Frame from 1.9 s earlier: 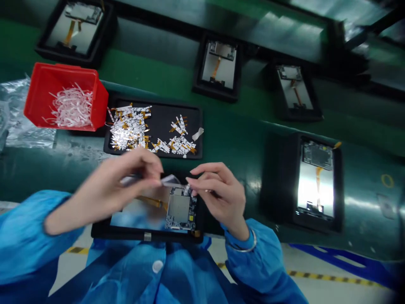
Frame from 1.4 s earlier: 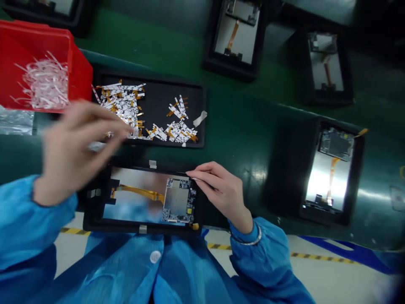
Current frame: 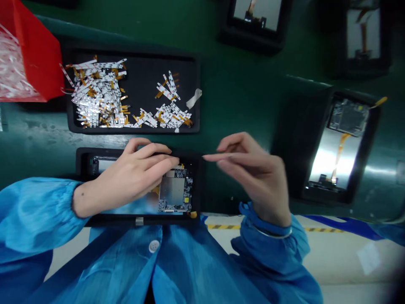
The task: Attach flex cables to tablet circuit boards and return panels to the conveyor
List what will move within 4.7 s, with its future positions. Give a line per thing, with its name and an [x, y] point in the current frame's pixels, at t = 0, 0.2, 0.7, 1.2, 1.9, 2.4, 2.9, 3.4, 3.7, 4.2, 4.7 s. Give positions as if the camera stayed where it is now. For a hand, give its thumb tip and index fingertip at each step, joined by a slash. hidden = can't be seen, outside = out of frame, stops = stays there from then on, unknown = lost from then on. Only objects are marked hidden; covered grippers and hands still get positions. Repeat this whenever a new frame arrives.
metal tweezers: hidden [224, 160] [217, 149] [215, 149] [217, 150] [218, 151] [255, 190] [210, 227] [203, 235] [196, 235] [190, 234]
left hand: [166, 170]/[180, 163] [168, 170]/[184, 165] [170, 175]/[187, 168] [171, 179]/[183, 176] [165, 181]/[183, 172] [168, 179]/[183, 172] [166, 185]/[185, 178] [190, 211]/[186, 196] [183, 201]/[177, 197] [169, 204]/[169, 202] [170, 203]/[171, 201]
right hand: [213, 160]/[201, 158] [224, 143]/[218, 157] [197, 155]/[212, 149] [196, 155]/[211, 150] [195, 156]/[212, 152] [196, 157]/[206, 151] [247, 182]/[241, 191] [192, 216]/[197, 217] [191, 218]/[187, 218] [190, 219]/[184, 215] [189, 222]/[181, 219]

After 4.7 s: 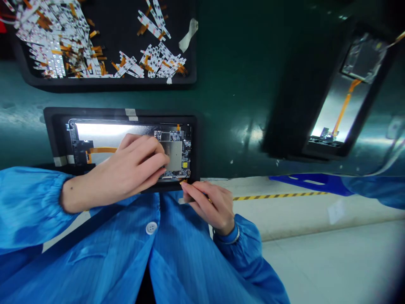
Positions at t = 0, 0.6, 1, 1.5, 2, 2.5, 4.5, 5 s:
metal tweezers: [189, 200] [187, 198] [187, 197] [186, 195] [182, 192] [184, 192] hidden hidden
left hand: [164, 169]/[165, 167] [164, 171]/[165, 168] [163, 170]/[166, 167] [161, 171]/[165, 168] [166, 178]/[174, 171] [164, 182]/[175, 174] unknown
right hand: [187, 189]/[178, 186] [186, 188]/[179, 188] [186, 188]/[181, 187] [185, 188]/[181, 186] [182, 186]/[180, 183] [177, 187]/[178, 184] unknown

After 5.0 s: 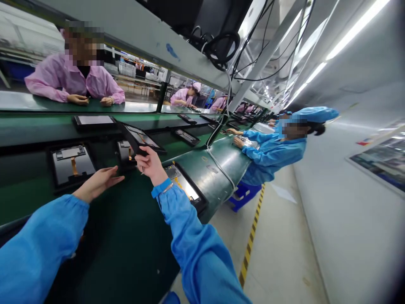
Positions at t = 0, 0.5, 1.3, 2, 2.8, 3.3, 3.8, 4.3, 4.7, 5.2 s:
metal tweezers: hidden hidden hidden [69, 285] [95, 274] hidden hidden hidden hidden hidden
tablet panel in black tray: [140, 139] [117, 203] outside stops
white and orange flex cable: hidden hidden [66, 234] [42, 290] outside outside outside outside outside outside
white backing strip: hidden hidden hidden [40, 291] outside hidden hidden hidden hidden hidden
right hand: [140, 148]/[142, 152] [87, 268]/[88, 262] [68, 235]/[74, 231] [31, 298]/[65, 278] [70, 301]/outside [94, 295]/outside [93, 295]/outside [93, 292]/outside [95, 294]/outside [105, 294]/outside

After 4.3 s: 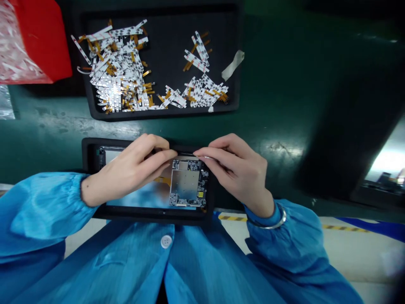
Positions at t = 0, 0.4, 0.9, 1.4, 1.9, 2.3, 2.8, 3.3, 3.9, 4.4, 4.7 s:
metal tweezers: hidden hidden hidden hidden [241, 156] [231, 157] [229, 159] [224, 158] [226, 162] [246, 154] [240, 151]
white and orange flex cable: [186, 154] [189, 154] [192, 162] [195, 163] hidden hidden hidden [200, 162] [198, 165] stops
left hand: [168, 165]/[176, 154] [168, 166]/[186, 153] [173, 170]/[185, 156] [174, 175]/[192, 162] [199, 169]/[194, 165] [200, 164]/[197, 164] [198, 163]/[197, 162] [196, 163]/[197, 162] [196, 169]/[189, 168] [182, 184]/[194, 162] [183, 182]/[195, 163]
right hand: [205, 154]/[196, 156] [206, 157]/[194, 157] [212, 165]/[198, 162] [210, 173]/[198, 166] [226, 158]/[214, 153] [219, 160]/[209, 157] [217, 161]/[207, 158] [215, 162]/[205, 160] [216, 165]/[208, 166] [218, 161]/[233, 148] [213, 159]/[232, 148]

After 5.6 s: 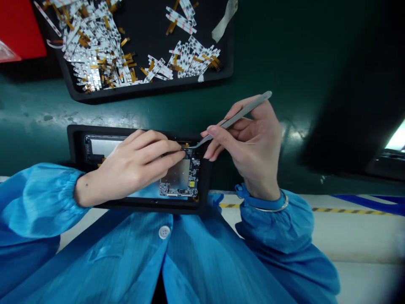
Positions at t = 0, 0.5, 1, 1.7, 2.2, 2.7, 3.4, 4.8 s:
metal tweezers: [232, 121] [232, 120] [232, 121] [234, 121] [236, 122] [235, 123] [232, 122] [267, 127]
left hand: [172, 167]/[186, 154] [168, 169]/[184, 155] [169, 169]/[188, 156] [168, 166]/[190, 153] [170, 166]/[187, 154] [164, 161]/[184, 155] [169, 164]/[182, 161] [169, 162]/[184, 158]
right hand: [205, 130]/[227, 116] [203, 130]/[229, 121] [203, 129]/[229, 121] [204, 129]/[233, 122] [204, 132]/[231, 121] [205, 133]/[227, 121] [202, 131]/[225, 119] [244, 125]/[263, 126]

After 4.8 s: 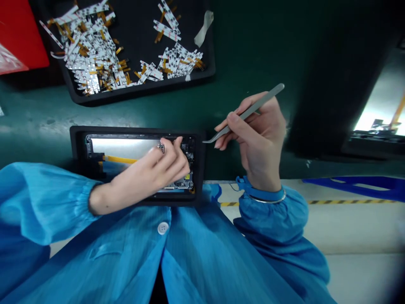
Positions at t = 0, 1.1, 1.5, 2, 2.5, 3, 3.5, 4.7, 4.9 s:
metal tweezers: [245, 114] hidden hidden hidden hidden [378, 178] [215, 195] [223, 177] [222, 179]
left hand: [165, 155]/[179, 152] [186, 186]/[193, 172] unknown

